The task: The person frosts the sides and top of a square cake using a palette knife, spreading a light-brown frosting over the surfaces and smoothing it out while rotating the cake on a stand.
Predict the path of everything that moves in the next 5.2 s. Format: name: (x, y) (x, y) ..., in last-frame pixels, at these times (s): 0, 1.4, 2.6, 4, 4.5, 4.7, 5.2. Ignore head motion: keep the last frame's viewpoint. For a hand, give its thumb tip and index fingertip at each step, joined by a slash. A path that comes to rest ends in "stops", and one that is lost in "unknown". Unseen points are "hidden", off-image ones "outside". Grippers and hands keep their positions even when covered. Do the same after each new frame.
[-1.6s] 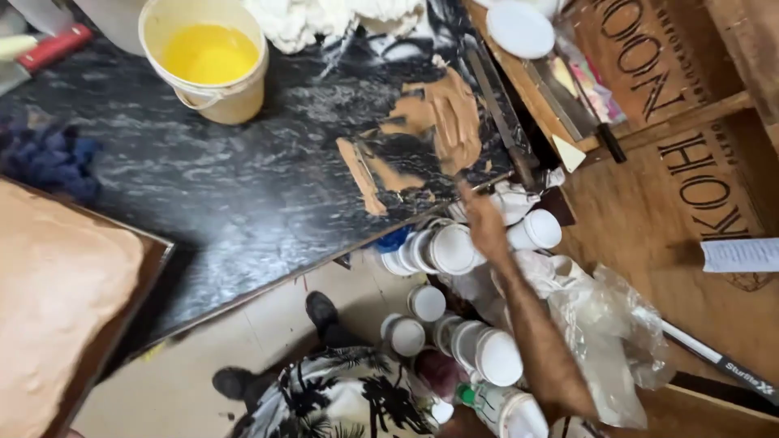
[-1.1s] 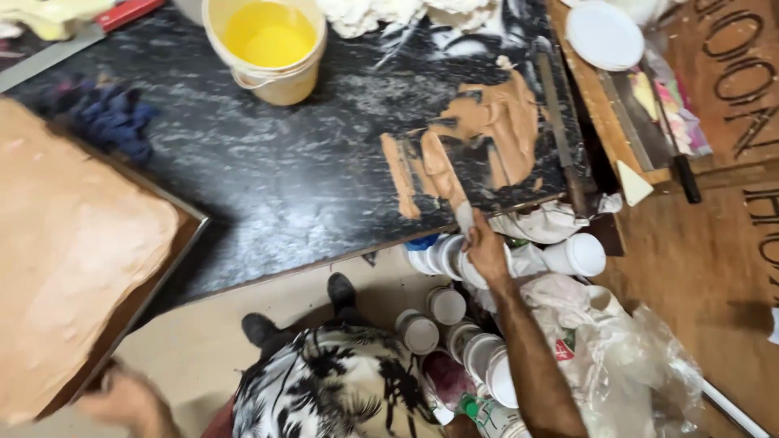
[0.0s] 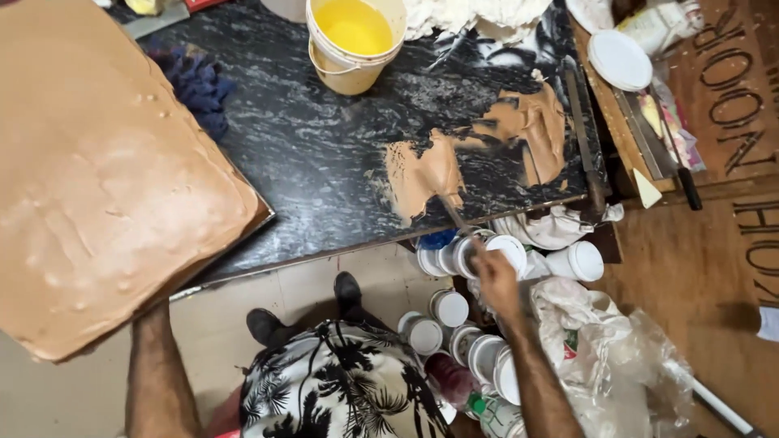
square frosted cake on a metal tray: (103, 176) (109, 137) (96, 119) (112, 136) (87, 136) (83, 117) (36, 133)
blue-handled palette knife: (463, 227) outside outside (469, 152) (418, 185) (431, 156) (43, 172)
left hand: (152, 232)/(128, 227) (159, 252)/(181, 252) (164, 240)/(181, 239) (90, 277)/(100, 258) (83, 267)/(88, 248) (92, 273)/(97, 257) (116, 250)/(125, 240)
right hand: (475, 261)/(475, 243) outside outside (478, 176)/(476, 151) (425, 191)/(415, 187) (444, 165)/(435, 155) (17, 148)/(25, 165)

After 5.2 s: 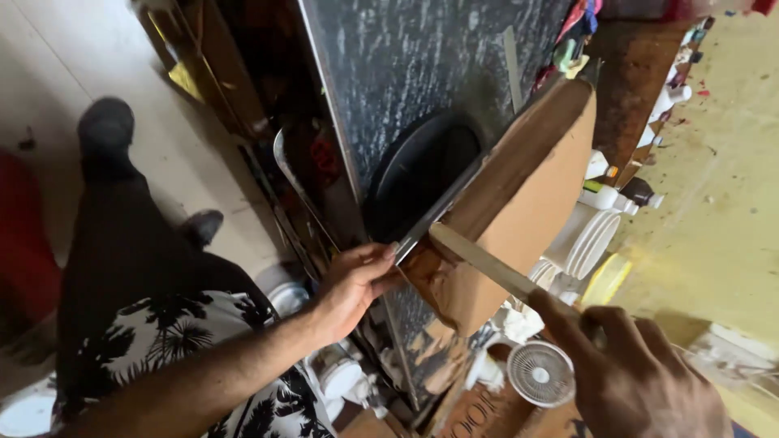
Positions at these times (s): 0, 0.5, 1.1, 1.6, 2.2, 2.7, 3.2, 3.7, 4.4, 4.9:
square frosted cake on a metal tray: (511, 207) (502, 175) (502, 201) (519, 195) (453, 169) (455, 201) (443, 178) (488, 224) (464, 206) (466, 195)
blue-handled palette knife: (536, 296) (526, 290) (534, 270) (515, 352) (475, 372) (446, 358) (427, 376) (594, 369) (493, 316) (512, 287)
left hand: (389, 255)/(399, 256) (399, 235)/(407, 240) (412, 216)/(421, 228) (408, 140)/(417, 155) (368, 247)/(380, 230) (354, 275)/(374, 264) (324, 239)/(343, 224) (356, 276)/(368, 278) (365, 262)/(368, 271) (366, 256)/(372, 268)
right hand: (593, 339)/(544, 289) (551, 361)/(545, 290) (591, 298)/(546, 262) (546, 384)/(514, 341) (469, 377)/(480, 368) (435, 367)/(446, 353) (433, 383)/(432, 368) (612, 419)/(617, 374) (535, 339)/(489, 299) (548, 315)/(503, 269)

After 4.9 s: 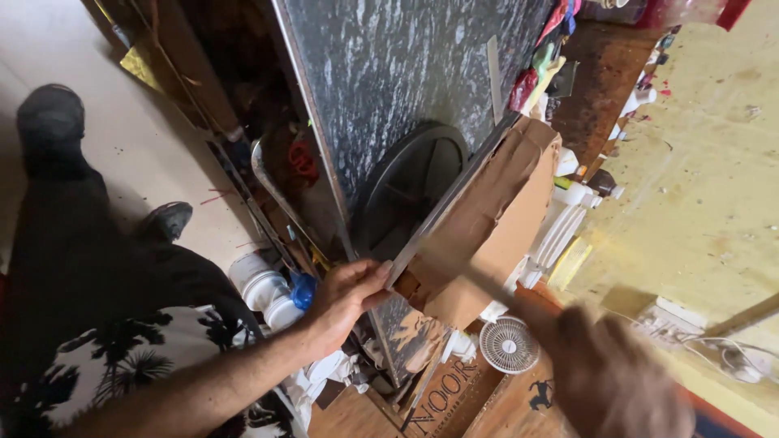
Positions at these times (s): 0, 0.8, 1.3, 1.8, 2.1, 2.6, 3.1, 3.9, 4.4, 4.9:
square frosted cake on a metal tray: (484, 221) (487, 225) (451, 199) (447, 209) (468, 194) (489, 250) (494, 227) (490, 235) (479, 211) (482, 231)
blue-handled palette knife: (529, 314) (478, 373) (404, 377) (421, 367) (446, 389) (512, 358) (506, 341) (490, 384) (499, 416) (466, 414)
left hand: (384, 273)/(388, 284) (374, 263)/(385, 273) (294, 252)/(315, 235) (294, 220)/(308, 220) (299, 222)/(325, 217) (378, 268)/(385, 269) (391, 255)/(397, 263) (389, 198)/(396, 205) (335, 192)/(340, 140) (349, 324)/(377, 269)
right hand: (561, 341)/(522, 296) (514, 427)/(498, 381) (393, 393)/(401, 382) (410, 386)/(422, 371) (447, 409)/(444, 389) (560, 415)/(521, 354) (559, 383)/(512, 338) (522, 414)/(486, 369) outside/(521, 426) (451, 431)/(464, 412)

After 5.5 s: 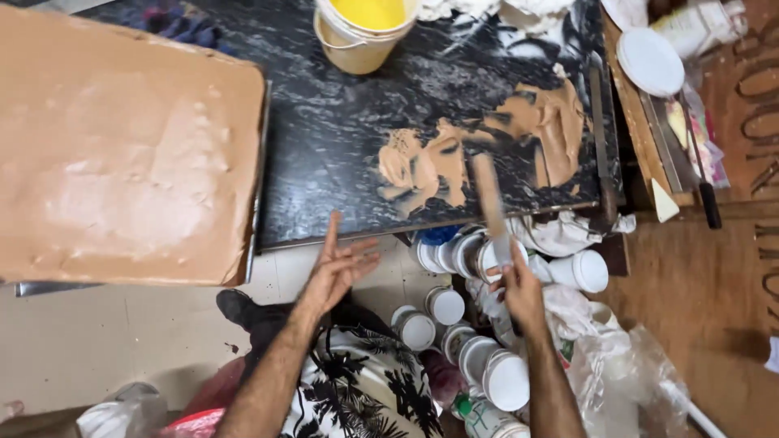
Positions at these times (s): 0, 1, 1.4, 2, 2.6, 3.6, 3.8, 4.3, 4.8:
square frosted cake on a metal tray: (122, 152) (55, 172) (74, 186) (69, 176) (106, 199) (104, 140) (96, 136) (104, 129) (104, 122)
blue-handled palette knife: (499, 237) (358, 230) (435, 195) (391, 255) (439, 241) outside outside outside outside
left hand: (356, 258)/(337, 214) (197, 341)/(173, 287) (70, 379)/(93, 343) (58, 350)/(67, 327) (60, 341)/(73, 324) (141, 274)/(157, 269) (135, 273)/(157, 265) (144, 267)/(169, 262) (151, 258)/(169, 256)
right hand: (507, 269)/(512, 243) (361, 249)/(370, 223) (422, 234)/(433, 210) (412, 283)/(408, 261) (452, 256)/(444, 242) outside outside outside outside

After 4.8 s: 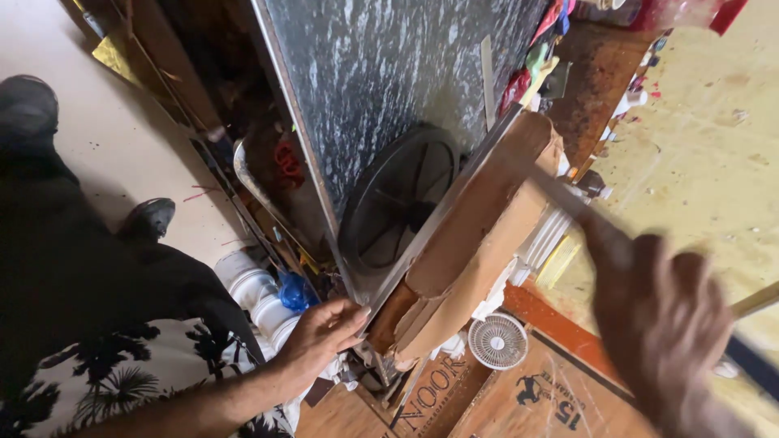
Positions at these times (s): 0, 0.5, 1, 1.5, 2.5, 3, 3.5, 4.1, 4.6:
square frosted cake on a metal tray: (469, 237) (466, 209) (423, 192) (400, 243) (436, 244) (453, 232) (489, 249) (495, 238) (492, 262)
blue-handled palette knife: (590, 221) (465, 388) (431, 398) (425, 394) (437, 404) (479, 434) (535, 368) (508, 379) (507, 383)
left hand: (363, 318)/(364, 324) (348, 313)/(354, 314) (310, 337)/(321, 315) (309, 329)/(317, 310) (349, 349)/(352, 322) (344, 355)/(350, 346) (375, 319)/(381, 323) (390, 306)/(395, 314) (400, 287)/(401, 304)
right hand: (604, 250)/(589, 213) (507, 429)/(473, 382) (425, 412)/(431, 400) (418, 405)/(427, 394) (429, 412)/(441, 400) outside/(483, 434) (562, 401)/(530, 351) (547, 407)/(512, 375) (552, 411)/(511, 376)

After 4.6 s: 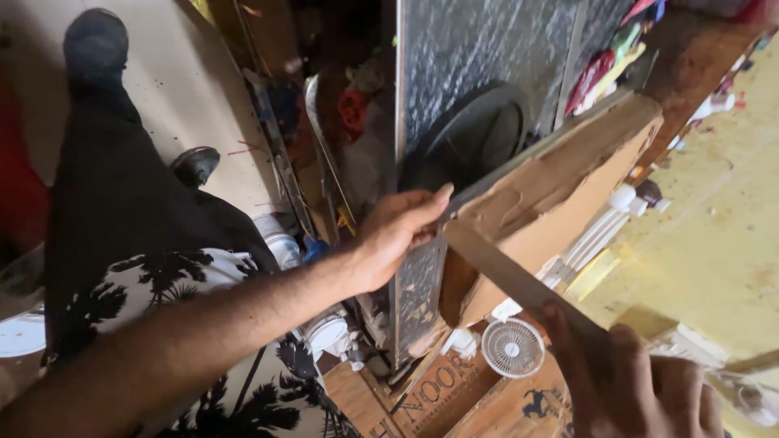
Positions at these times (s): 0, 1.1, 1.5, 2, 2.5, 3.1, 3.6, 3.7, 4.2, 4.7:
square frosted cake on a metal tray: (548, 207) (516, 164) (475, 153) (500, 172) (484, 165) (484, 154) (505, 220) (505, 220) (474, 204) (505, 181)
blue-handled palette knife: (554, 308) (426, 371) (450, 385) (430, 374) (415, 336) (416, 325) (438, 371) (451, 372) (429, 370) (652, 348)
left hand: (443, 200)/(442, 220) (386, 259)/(408, 275) (358, 225)/(369, 217) (352, 292)/(364, 249) (313, 300)/(336, 259) (293, 271)/(319, 245) (337, 323)/(343, 301) (295, 298)/(290, 307) (284, 288)/(312, 302) (368, 229)/(383, 230)
right hand: (603, 345)/(560, 300) (401, 392)/(425, 378) (446, 386)/(459, 383) (416, 389)/(429, 379) (410, 345)/(425, 335) (391, 327)/(420, 323) (423, 376)/(446, 369) (437, 379)/(450, 370) (424, 396)/(428, 372) (667, 397)/(672, 356)

